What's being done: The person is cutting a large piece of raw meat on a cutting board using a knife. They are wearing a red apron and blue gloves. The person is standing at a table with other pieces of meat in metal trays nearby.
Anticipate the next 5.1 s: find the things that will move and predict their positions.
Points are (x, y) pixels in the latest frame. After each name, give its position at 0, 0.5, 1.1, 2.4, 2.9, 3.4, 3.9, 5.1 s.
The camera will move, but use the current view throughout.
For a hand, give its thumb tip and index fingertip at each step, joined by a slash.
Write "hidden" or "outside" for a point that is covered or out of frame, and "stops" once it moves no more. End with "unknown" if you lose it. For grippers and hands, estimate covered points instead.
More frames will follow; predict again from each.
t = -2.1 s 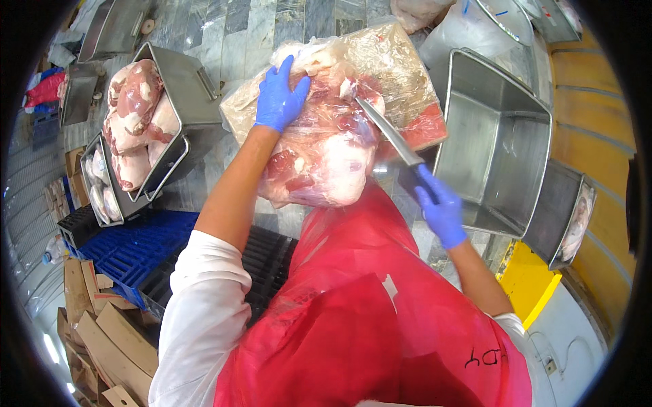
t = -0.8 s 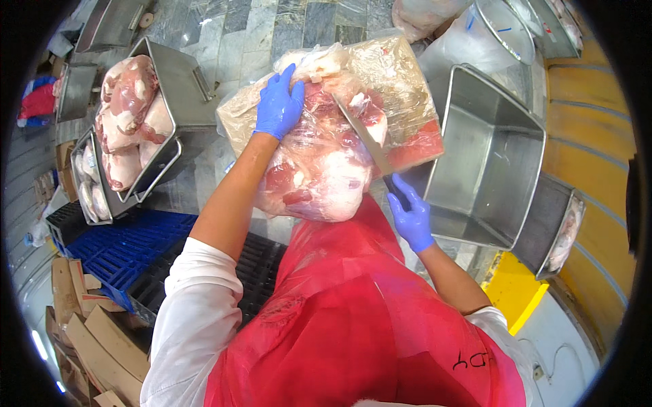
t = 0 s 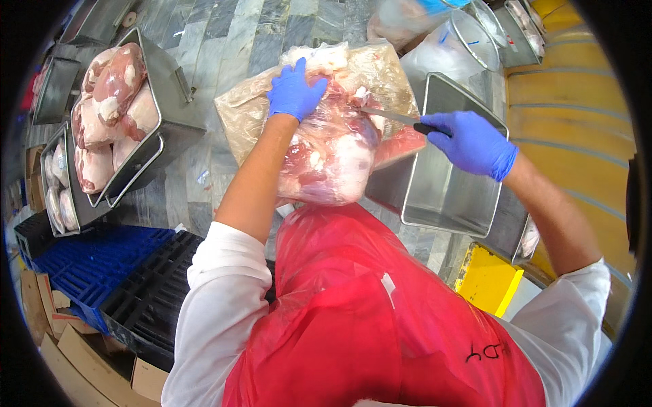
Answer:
long knife with black handle: (405, 120) (383, 141) (366, 145) (361, 100) (350, 124) (340, 141) (338, 125) (289, 78)
clear plastic meat wrap: (311, 102) (303, 99) (292, 102) (282, 108) (285, 118) (284, 113) (264, 115) (265, 122)
left hand: (323, 82)/(298, 59) (312, 89)/(277, 74) (302, 91)/(265, 82) (297, 79)/(293, 80) (293, 80)/(293, 83) (289, 92)/(280, 92) (297, 114)/(281, 102) (313, 129)/(304, 114)
right hand: (434, 136)/(428, 123) (393, 179)/(400, 158) (372, 186)/(382, 167) (398, 123)/(386, 110) (371, 169)/(370, 140) (353, 187)/(356, 160) (392, 170)/(372, 137) (293, 68)/(306, 44)

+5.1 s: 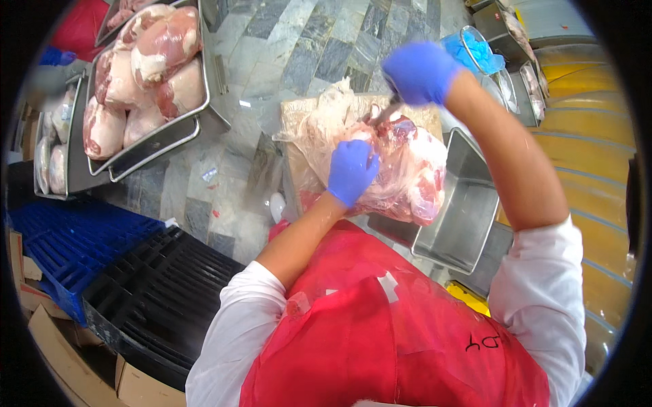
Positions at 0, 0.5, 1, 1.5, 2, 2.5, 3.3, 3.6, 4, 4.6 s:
long knife with black handle: (388, 111) (427, 188) (421, 188) (421, 137) (396, 139) (352, 106) (407, 153) (418, 151) (415, 148) (467, 161)
large piece of raw meat: (392, 166) (376, 158) (371, 159) (391, 158) (383, 154) (390, 151) (382, 151) (386, 148) (393, 149) (408, 157)
clear plastic meat wrap: (331, 137) (332, 143) (321, 148) (336, 132) (327, 141) (331, 150) (322, 145) (322, 148) (326, 145) (349, 156)
left hand: (376, 156)/(369, 141) (357, 124)/(345, 120) (334, 120)/(327, 126) (362, 149)/(332, 124) (397, 199)/(399, 172) (402, 192)/(401, 163) (324, 149)/(318, 153) (319, 163)/(310, 167) (358, 173)/(345, 153) (384, 199)/(391, 191)
right hand: (396, 104)/(411, 89) (441, 230)/(446, 211) (434, 230)/(440, 209) (448, 153)/(436, 145) (429, 159)/(416, 142) (370, 99)/(368, 83) (432, 178)/(428, 160) (437, 177)/(435, 160) (433, 176)/(433, 158) (482, 191)/(485, 175)

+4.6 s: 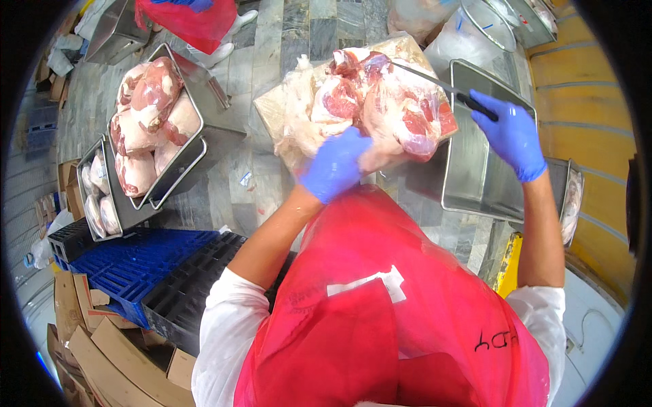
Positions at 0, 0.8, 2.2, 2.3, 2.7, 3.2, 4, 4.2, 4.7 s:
long knife with black handle: (442, 85) (442, 159) (463, 163) (465, 158) (459, 150) (439, 113) (456, 105) (434, 113) (425, 112)
large piece of raw meat: (375, 107) (393, 103) (373, 102) (374, 102) (373, 104) (380, 104) (385, 103) (379, 107) (376, 105)
clear plastic meat wrap: (311, 127) (346, 105) (321, 111) (320, 107) (318, 112) (315, 105) (320, 99) (316, 101) (311, 104)
left hand: (364, 158)/(370, 148) (346, 67)/(331, 56) (352, 143)/(349, 118) (347, 136)/(334, 105) (337, 82)/(325, 73) (355, 78)/(341, 54) (365, 59)/(352, 60) (369, 74)/(355, 65) (352, 69)/(348, 63)
right hand: (474, 115)/(474, 95) (465, 199)/(468, 179) (473, 195)/(476, 177) (476, 193)/(480, 174) (479, 198)/(485, 178) (466, 157)/(467, 136) (479, 136)/(476, 113) (474, 148)/(470, 124) (468, 139)/(461, 120)

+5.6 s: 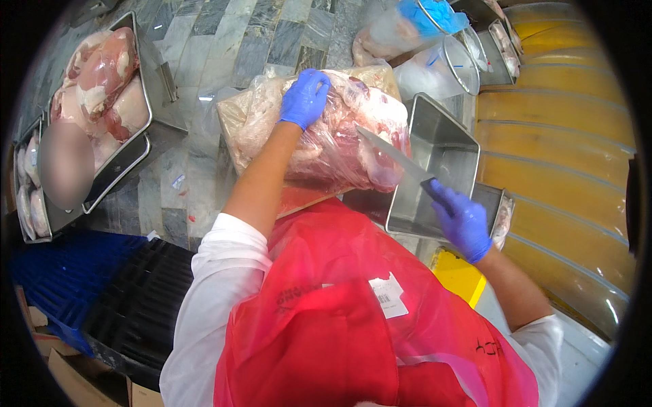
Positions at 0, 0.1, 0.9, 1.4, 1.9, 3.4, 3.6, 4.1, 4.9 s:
long knife with black handle: (407, 166) (401, 172) (403, 197) (402, 197) (418, 213) (411, 224) (411, 215) (405, 208) (421, 192)
clear plastic meat wrap: (280, 120) (279, 118) (286, 129) (281, 129) (281, 136) (303, 117) (295, 109) (287, 120) (288, 125)
left hand: (327, 85)/(324, 79) (326, 86)/(324, 79) (298, 172)/(306, 166) (304, 131)/(278, 104) (322, 168)/(323, 166) (333, 133)/(340, 125) (333, 108)/(347, 93) (331, 125)/(325, 119) (326, 119)/(325, 119)
right hand: (436, 205)/(436, 183) (423, 214)/(426, 193) (417, 241)/(423, 222) (429, 235)/(432, 213) (422, 254)/(431, 240) (409, 264)/(420, 250) (413, 254)/(424, 239) (414, 247)/(420, 232) (438, 232)/(442, 214)

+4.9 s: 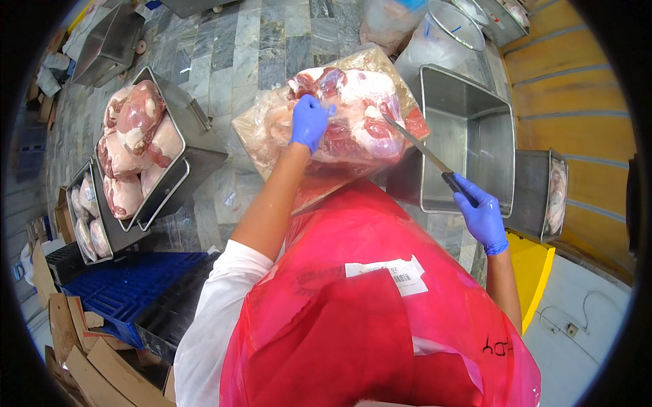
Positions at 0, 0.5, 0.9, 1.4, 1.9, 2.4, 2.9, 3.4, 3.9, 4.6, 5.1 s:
long knife with black handle: (429, 156) (415, 119) (369, 75) (393, 95) (386, 129) (386, 133) (411, 104) (406, 92) (399, 130) (426, 160) (425, 174)
clear plastic meat wrap: (290, 124) (290, 129) (285, 138) (283, 135) (280, 126) (281, 122) (285, 127) (280, 130) (279, 123) (299, 115) (304, 117)
left hand: (323, 111)/(322, 111) (325, 120)/(326, 120) (331, 121)/(333, 122) (334, 128)/(334, 129) (324, 127)/(326, 126) (333, 109)/(324, 115) (338, 114)/(332, 119) (342, 116)/(337, 125) (335, 115)/(327, 124) (344, 74)/(332, 71) (319, 108)/(294, 108)
right hand: (457, 196)/(458, 175) (458, 154)/(450, 130) (411, 69)/(399, 63) (436, 112)/(418, 93) (410, 166)/(409, 145) (410, 173)/(408, 149) (450, 130)/(438, 109) (445, 107)/(427, 87) (416, 157)/(415, 136) (450, 206)/(454, 182) (440, 218)/(448, 194)

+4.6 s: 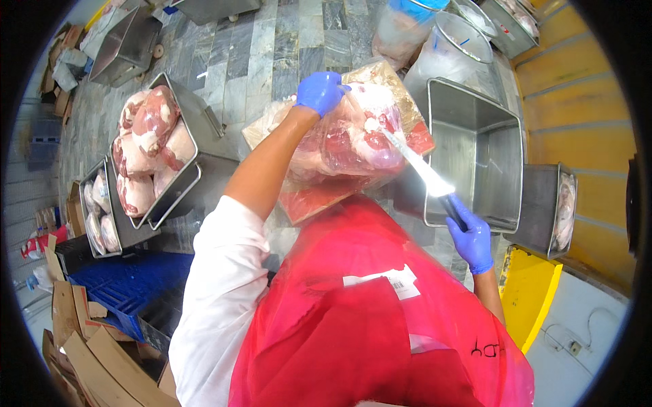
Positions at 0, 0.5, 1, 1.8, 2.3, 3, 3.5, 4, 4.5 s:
long knife with black handle: (427, 174) (425, 188) (394, 169) (367, 133) (389, 160) (386, 128) (389, 132) (394, 156) (441, 180)
clear plastic meat wrap: (306, 127) (309, 129) (297, 130) (289, 146) (288, 138) (290, 134) (295, 141) (287, 136) (303, 124)
left hand: (349, 87)/(338, 85) (325, 121)/(300, 120) (315, 133)/(310, 140) (305, 130)/(304, 121) (289, 127)/(293, 126) (294, 127)/(299, 130) (297, 129)/(303, 135) (288, 130)/(291, 138) (359, 134)/(362, 120)
right hand: (449, 220)/(454, 196) (439, 232)/(448, 208) (425, 209)/(421, 185) (406, 149)/(394, 133) (420, 193)/(414, 171) (430, 145)/(418, 129) (428, 156)/(413, 135) (418, 190)/(414, 171) (448, 225)/(456, 204)

